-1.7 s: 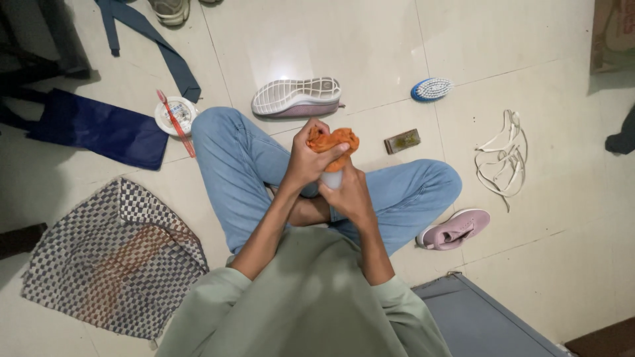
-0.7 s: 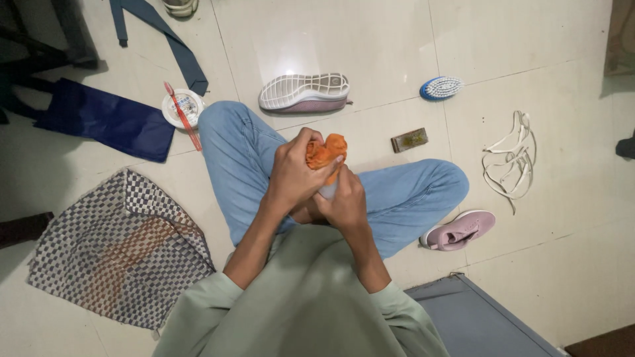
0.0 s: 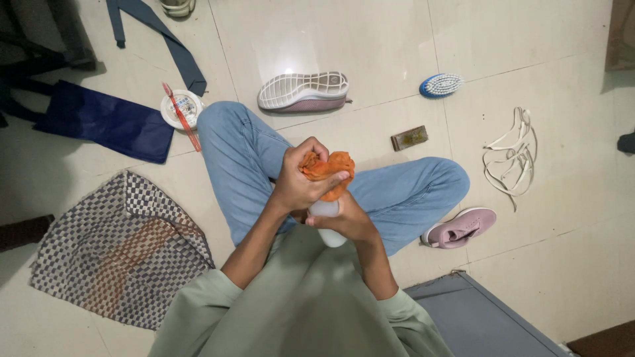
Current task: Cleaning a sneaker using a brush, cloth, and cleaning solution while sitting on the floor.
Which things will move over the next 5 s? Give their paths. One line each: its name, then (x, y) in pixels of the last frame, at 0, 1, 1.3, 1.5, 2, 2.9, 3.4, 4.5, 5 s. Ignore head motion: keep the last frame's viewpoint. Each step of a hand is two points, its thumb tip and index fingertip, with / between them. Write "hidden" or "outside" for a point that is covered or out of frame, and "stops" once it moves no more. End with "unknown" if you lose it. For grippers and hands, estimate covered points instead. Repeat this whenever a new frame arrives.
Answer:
white plastic bottle: (327, 216) (323, 208) (333, 210) (333, 211) (321, 215) (355, 157) (361, 160) (414, 181) (401, 193)
orange cloth: (330, 171) (329, 169) (330, 177) (339, 176) (331, 176) (384, 139) (363, 140) (372, 163) (342, 179)
left hand: (346, 172)/(324, 162) (323, 183)/(331, 185) (329, 197)/(323, 163) (340, 192)/(336, 162) (340, 190)/(338, 165) (308, 159)/(296, 131) (304, 159)/(295, 134) (275, 149)/(274, 137) (260, 145)/(260, 137)
right hand: (300, 223)/(303, 184) (297, 219)/(350, 153) (314, 201)/(338, 164) (325, 187)/(348, 165) (340, 196)/(340, 157) (398, 149)/(398, 137) (395, 149)/(379, 143) (379, 141)/(367, 150) (385, 157)/(369, 159)

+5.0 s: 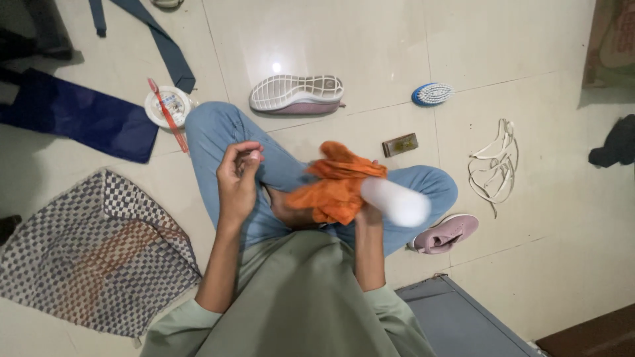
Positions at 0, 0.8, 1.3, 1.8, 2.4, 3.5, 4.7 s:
white plastic bottle: (394, 201) (402, 203) (316, 195) (397, 218) (317, 195) (343, 218) (350, 180)
orange cloth: (335, 185) (345, 185) (332, 170) (347, 193) (340, 169) (373, 178) (371, 147)
left hand: (256, 152)/(257, 144) (259, 152)/(262, 145) (263, 154)/(265, 146) (264, 153)/(267, 147) (267, 153)/(270, 145) (268, 151)/(269, 143) (282, 160)/(285, 151)
right hand: (379, 166)/(363, 166) (373, 159)/(359, 161) (356, 170)/(352, 185) (365, 176)/(365, 172) (356, 167)/(356, 186) (382, 178)/(377, 193) (373, 152)/(362, 153)

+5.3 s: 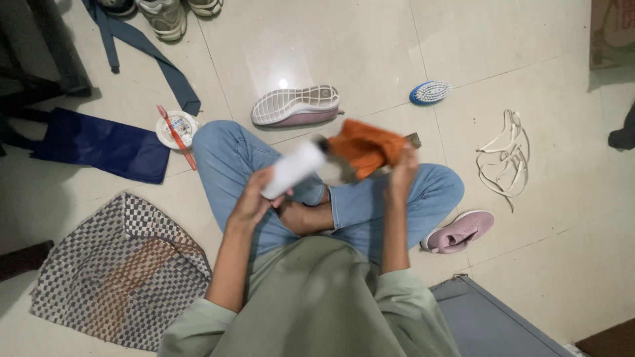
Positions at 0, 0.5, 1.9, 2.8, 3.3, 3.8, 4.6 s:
white plastic bottle: (294, 169) (293, 155) (345, 157) (339, 160) (338, 162) (335, 161) (350, 167)
orange cloth: (367, 147) (451, 119) stops
black bottle cap: (323, 146) (317, 124) (376, 139) (363, 147) (370, 146) (369, 151) hidden
left hand: (271, 172)/(286, 169) (298, 174)/(279, 152) (270, 162)/(271, 156) stops
right hand: (406, 145)/(402, 144) (375, 162)/(381, 151) (338, 155)/(353, 144) (345, 153)/(342, 144) (349, 152)/(339, 151) (344, 155)/(339, 150) (359, 150)/(346, 148)

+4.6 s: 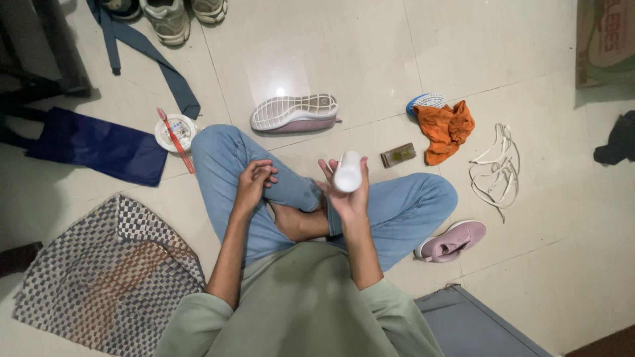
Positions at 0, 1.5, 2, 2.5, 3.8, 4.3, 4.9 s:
white plastic bottle: (347, 173) (334, 178) (330, 181) (321, 181) (317, 187) stops
black bottle cap: hidden (353, 156) (329, 175) (349, 156) (334, 162) (348, 175) (342, 164)
right hand: (356, 156)/(344, 154) (352, 162)/(330, 164) (311, 183)/(326, 164) (319, 181)/(314, 171) (326, 179)/(315, 170) (316, 178)/(321, 182) (328, 179)/(317, 170)

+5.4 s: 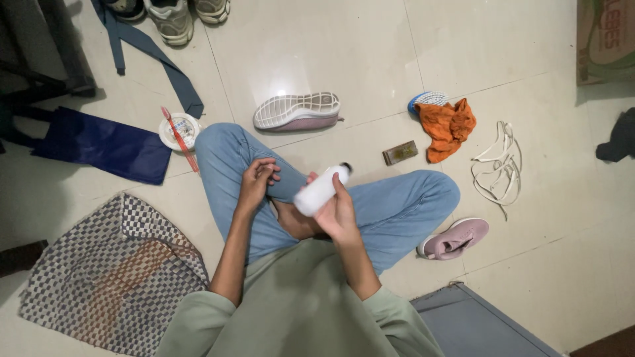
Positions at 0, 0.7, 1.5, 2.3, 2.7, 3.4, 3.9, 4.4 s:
white plastic bottle: (320, 191) (313, 197) (322, 191) (322, 194) (316, 194) (339, 199) (318, 196) (318, 193)
black bottle cap: (346, 168) (333, 166) (334, 159) (325, 163) (346, 170) (330, 170) (341, 167) (319, 179)
left hand: (270, 166)/(273, 160) (270, 166)/(273, 160) (270, 166)/(272, 161) (270, 166)/(273, 160) (272, 164)/(275, 158) (273, 160)/(275, 154) (270, 161)/(272, 155) (303, 179)/(308, 168)
right hand: (330, 179)/(316, 173) (327, 181)/(307, 177) (323, 184)/(318, 172) (335, 179)/(309, 176) (333, 180)/(315, 177) (346, 180)/(324, 177) (334, 180)/(317, 175) (300, 205)/(312, 180)

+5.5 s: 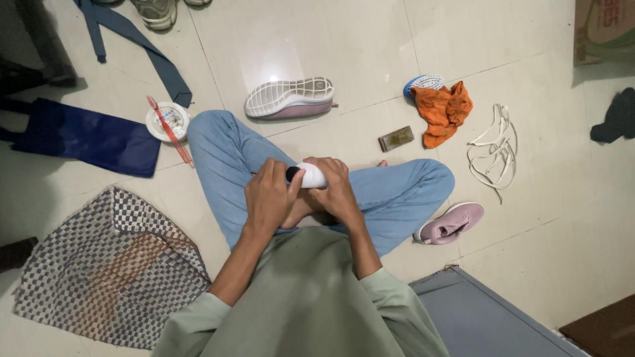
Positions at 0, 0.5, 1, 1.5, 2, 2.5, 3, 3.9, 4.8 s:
white plastic bottle: (311, 176) (311, 178) (313, 189) (375, 169) (421, 149) (408, 150) stops
black bottle cap: (293, 175) (297, 177) (296, 189) (271, 178) (281, 160) stops
left hand: (306, 174)/(284, 174) (301, 192)/(296, 167) (305, 196)/(286, 188) (271, 175)/(277, 176) (280, 158)/(288, 155) stops
right hand: (310, 189)/(304, 162) (305, 192)/(306, 164) (304, 198)/(310, 174) (360, 174)/(387, 160) (411, 158)/(430, 140) (407, 163)/(418, 141) (405, 162)/(416, 141) (407, 160)/(416, 140) (401, 163)/(418, 142)

